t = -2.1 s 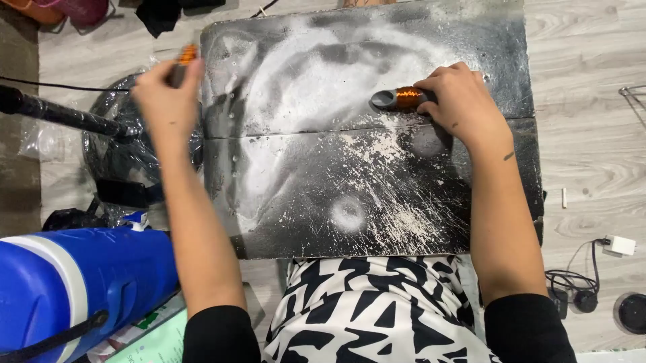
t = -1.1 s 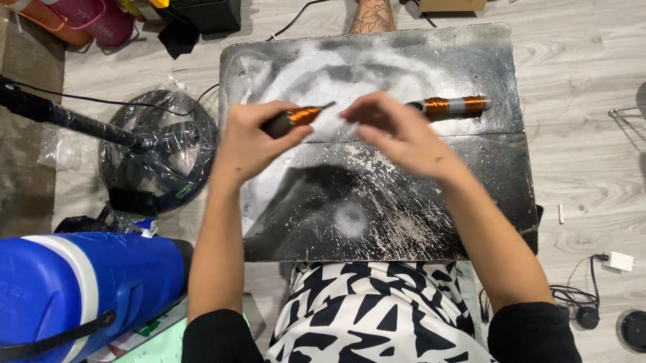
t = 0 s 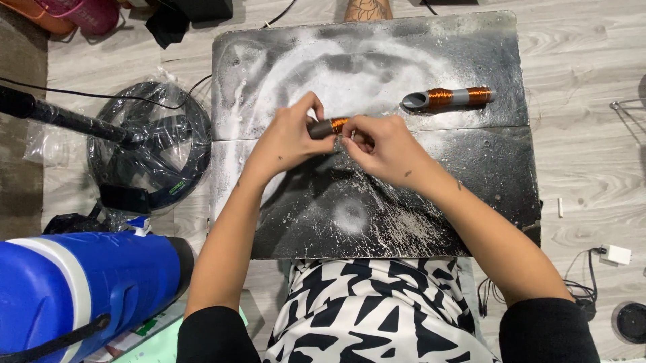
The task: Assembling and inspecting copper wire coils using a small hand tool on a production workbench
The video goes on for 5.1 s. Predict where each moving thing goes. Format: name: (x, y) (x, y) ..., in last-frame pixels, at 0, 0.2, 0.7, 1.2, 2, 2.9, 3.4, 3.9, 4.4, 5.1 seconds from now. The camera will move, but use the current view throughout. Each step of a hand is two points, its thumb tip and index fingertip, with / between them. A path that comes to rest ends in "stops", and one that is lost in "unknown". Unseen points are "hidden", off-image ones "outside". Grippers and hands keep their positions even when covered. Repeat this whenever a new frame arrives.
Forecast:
pointed dark tool wound with copper wire: (334, 127) (335, 127) (336, 137) (338, 154) (333, 93) (328, 106) (343, 122) (315, 101) (327, 108) (316, 100)
left hand: (339, 144)/(318, 122) (337, 146)/(317, 121) (340, 157)/(322, 134) (327, 170)/(325, 144) (341, 99)/(337, 112) (340, 116)/(338, 115) (354, 132)/(347, 121) (328, 109)/(323, 104) (340, 118)/(335, 113) (331, 108)/(324, 123)
right hand: (347, 142)/(343, 140) (348, 145)/(344, 145) (354, 146)/(351, 145) (352, 128)/(345, 127) (364, 123)/(358, 109) (361, 122)/(359, 122) (361, 124)/(352, 126) (376, 118)/(366, 114) (354, 137)/(351, 123) (351, 141)/(351, 127)

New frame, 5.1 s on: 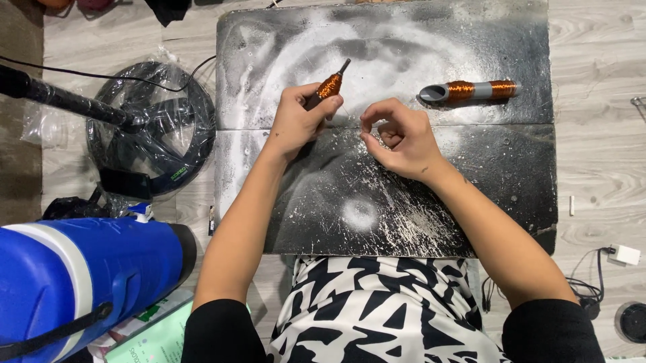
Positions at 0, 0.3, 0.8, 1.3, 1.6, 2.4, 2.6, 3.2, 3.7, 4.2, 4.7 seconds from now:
pointed dark tool wound with copper wire: (327, 88) (329, 98) (351, 149) (351, 146) (350, 130) (330, 112) (343, 169) (346, 155) (346, 150) (337, 127) (345, 126)
left hand: (343, 96)/(335, 112) (340, 108)/(331, 117) (354, 162)/(342, 158) (356, 164)/(353, 153) (353, 145)/(344, 144) (338, 136)/(332, 131) (343, 186)/(344, 174) (343, 172)/(342, 159) (345, 167)/(348, 154) (339, 146)/(339, 136) (351, 142)/(347, 132)
right hand: (364, 133)/(365, 119) (362, 126)/(358, 124) (366, 123)/(363, 125) (363, 126)/(358, 127) (368, 131)/(365, 132) (359, 140)/(353, 138) (356, 127)/(350, 123) (360, 123)/(358, 121) (362, 125)/(357, 127) (359, 140)/(352, 135) (361, 138)/(358, 136)

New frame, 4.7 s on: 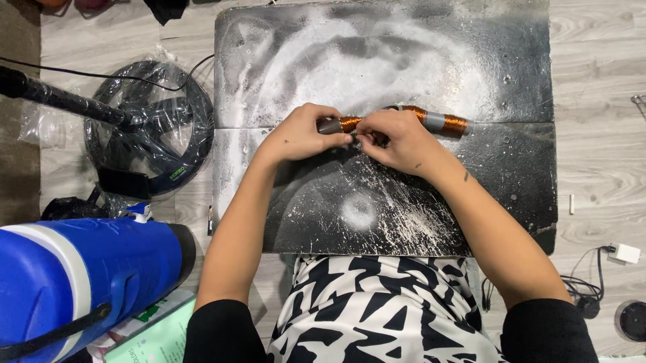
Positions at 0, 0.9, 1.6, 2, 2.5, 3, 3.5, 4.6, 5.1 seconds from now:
pointed dark tool wound with copper wire: (344, 125) (289, 78) (213, 102) (333, 110) (354, 143) (343, 127) (345, 127) (338, 115) (358, 155)
gray pipe with copper wire coils: (424, 119) (433, 117) (468, 98) stops
left hand: (351, 142)/(346, 131) (314, 84)/(301, 81) (235, 111)/(227, 91) (349, 119)/(343, 102) (352, 162)/(348, 145) (342, 146)/(343, 131) (351, 145)/(339, 137) (341, 134)/(337, 124) (350, 170)/(349, 157)
right hand: (361, 138)/(358, 135) (444, 129)/(438, 98) (429, 101)/(422, 65) (361, 135)/(346, 119) (373, 120)/(371, 121) (362, 129)/(353, 127) (362, 136)/(358, 136) (359, 137)/(353, 135) (366, 129)/(360, 128)

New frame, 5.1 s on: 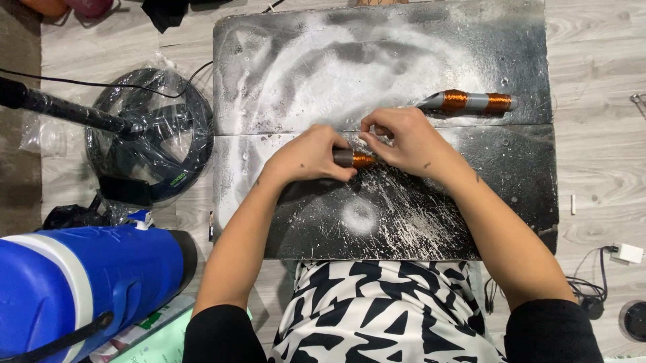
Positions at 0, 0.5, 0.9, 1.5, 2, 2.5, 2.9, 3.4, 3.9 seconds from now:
pointed dark tool wound with copper wire: (357, 159) (350, 140) (351, 143) (356, 156) (348, 125) (327, 107) (173, 62) (156, 109) (330, 127)
gray pipe with copper wire coils: (467, 103) (467, 103) (467, 103) (467, 103) (467, 103) (403, 115) (446, 95) (475, 83) (482, 82)
left hand: (350, 174)/(349, 161) (351, 161)/(349, 145) (355, 162)/(347, 147) (359, 168)/(355, 157) (357, 133)/(344, 133) (335, 120)/(323, 126) (193, 52)/(190, 72) (180, 110)/(164, 102) (346, 136)/(332, 127)
right hand: (365, 134)/(359, 132) (369, 142)/(358, 133) (362, 140)/(360, 140) (368, 131)/(364, 130) (364, 144)/(358, 142) (411, 130)/(408, 104) (454, 104)/(449, 81) (450, 86)/(452, 50) (354, 148)/(342, 146)

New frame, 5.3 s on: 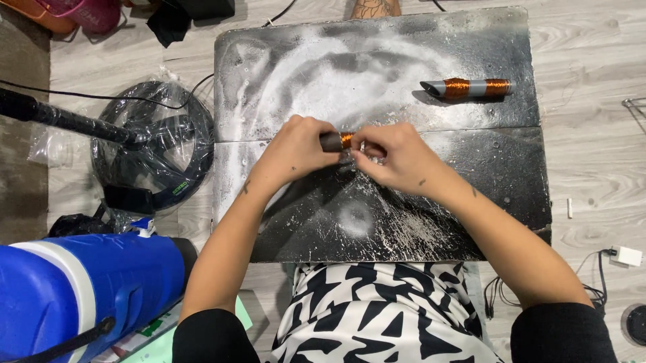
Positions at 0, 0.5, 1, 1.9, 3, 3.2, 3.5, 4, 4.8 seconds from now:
pointed dark tool wound with copper wire: (341, 141) (355, 161) (344, 145) (348, 150) (344, 126) (351, 156) (348, 147) (343, 131) (352, 150)
left hand: (343, 162)/(335, 144) (342, 182)/(346, 159) (345, 166)/(339, 145) (338, 172)/(338, 149) (340, 149)/(338, 127) (337, 175)/(347, 152) (340, 165)/(340, 143) (340, 149)/(340, 130) (356, 165)/(347, 154)
right hand: (355, 152)/(353, 155) (360, 133)/(354, 131) (357, 143)/(351, 142) (357, 138)/(353, 138) (357, 152)/(350, 150) (362, 134)/(355, 132) (360, 142)/(355, 142) stops

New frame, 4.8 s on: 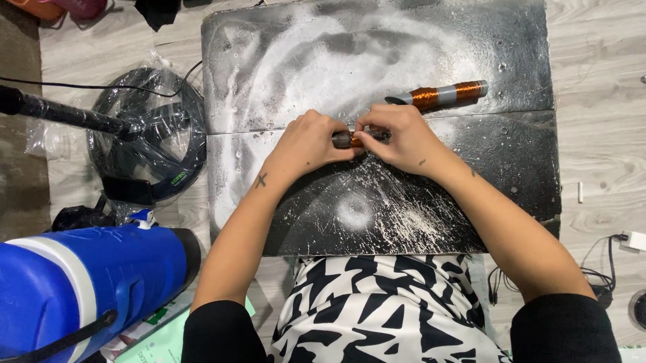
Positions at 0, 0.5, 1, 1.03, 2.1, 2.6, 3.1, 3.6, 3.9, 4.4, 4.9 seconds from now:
pointed dark tool wound with copper wire: (350, 139) (340, 112) (356, 157) (357, 155) (346, 115) (306, 93) (56, 78) (69, 133) (228, 120) (308, 134) (327, 152)
gray pipe with copper wire coils: (438, 96) (438, 96) (438, 96) (438, 96) (438, 96) (427, 107) (474, 78) (488, 71) stops
left hand: (354, 155)/(344, 143) (353, 127)/(339, 116) (359, 170)/(357, 153) (358, 170)/(355, 152) (353, 119)/(346, 124) (318, 102)/(309, 115) (77, 73)/(72, 73) (93, 124)/(90, 120) (249, 137)/(238, 112) (318, 145)/(308, 129) (326, 171)/(322, 155)
right hand: (359, 130)/(355, 130) (363, 134)/(357, 131) (368, 124)/(366, 122) (368, 125)/(366, 123) (374, 135)/(374, 129) (431, 117)/(424, 95) (476, 86)/(473, 63) (494, 85)/(490, 47) (435, 94)/(435, 67) (338, 142)/(333, 130) (339, 127)/(333, 129)

